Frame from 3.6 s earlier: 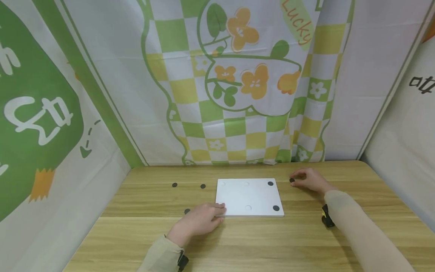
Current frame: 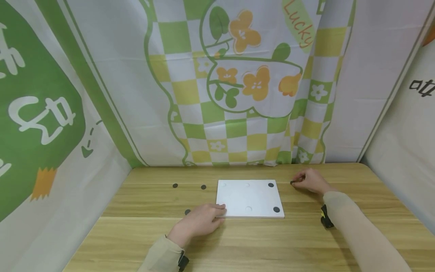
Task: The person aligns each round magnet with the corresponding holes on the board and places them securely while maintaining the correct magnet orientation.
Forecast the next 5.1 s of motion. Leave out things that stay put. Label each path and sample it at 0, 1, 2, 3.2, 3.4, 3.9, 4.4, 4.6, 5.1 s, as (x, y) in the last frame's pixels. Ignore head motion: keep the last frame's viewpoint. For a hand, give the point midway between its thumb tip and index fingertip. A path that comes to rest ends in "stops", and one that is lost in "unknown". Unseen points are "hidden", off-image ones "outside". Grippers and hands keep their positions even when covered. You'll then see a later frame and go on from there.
small round black magnet: (292, 182) (291, 182) (285, 180) (275, 179) (273, 179) (270, 179) (265, 179) (263, 179) (259, 179)
right hand: (285, 182) (284, 181) (277, 180) (268, 179) (267, 179) (263, 180) (259, 179) (257, 179) (253, 179)

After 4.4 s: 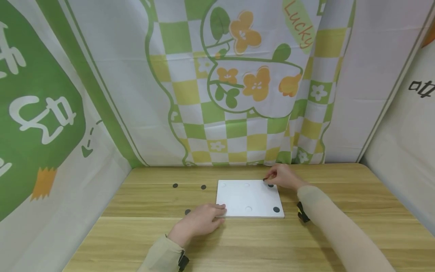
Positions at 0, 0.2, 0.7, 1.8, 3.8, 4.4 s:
small round black magnet: (265, 179) (263, 179) (259, 179) (252, 180) (246, 184) (246, 184)
right hand: (259, 179) (257, 179) (253, 179) (245, 181) (240, 183) (240, 183)

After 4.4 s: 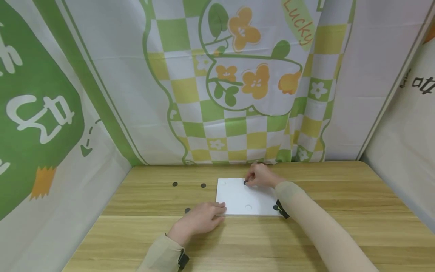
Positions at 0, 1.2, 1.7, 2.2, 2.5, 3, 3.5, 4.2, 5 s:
right hand: (240, 181) (243, 181) (246, 182) (248, 186) (250, 188) (252, 192) (255, 198) (259, 206) (262, 211)

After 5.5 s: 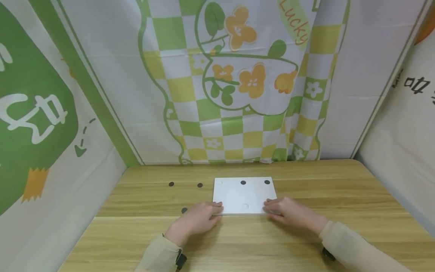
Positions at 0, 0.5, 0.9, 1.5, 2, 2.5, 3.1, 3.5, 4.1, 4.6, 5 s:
left hand: (217, 210) (217, 210) (217, 210) (217, 210) (216, 209) (209, 201) (201, 192) (197, 190) (190, 193) (186, 197) (184, 199)

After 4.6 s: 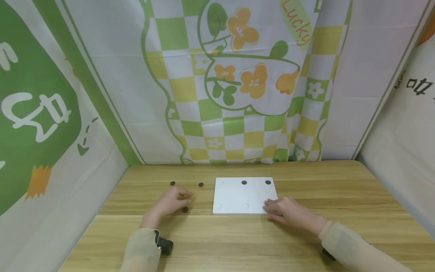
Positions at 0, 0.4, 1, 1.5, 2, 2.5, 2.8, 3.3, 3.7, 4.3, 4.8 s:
left hand: (187, 196) (185, 199) (183, 201) (183, 204) stops

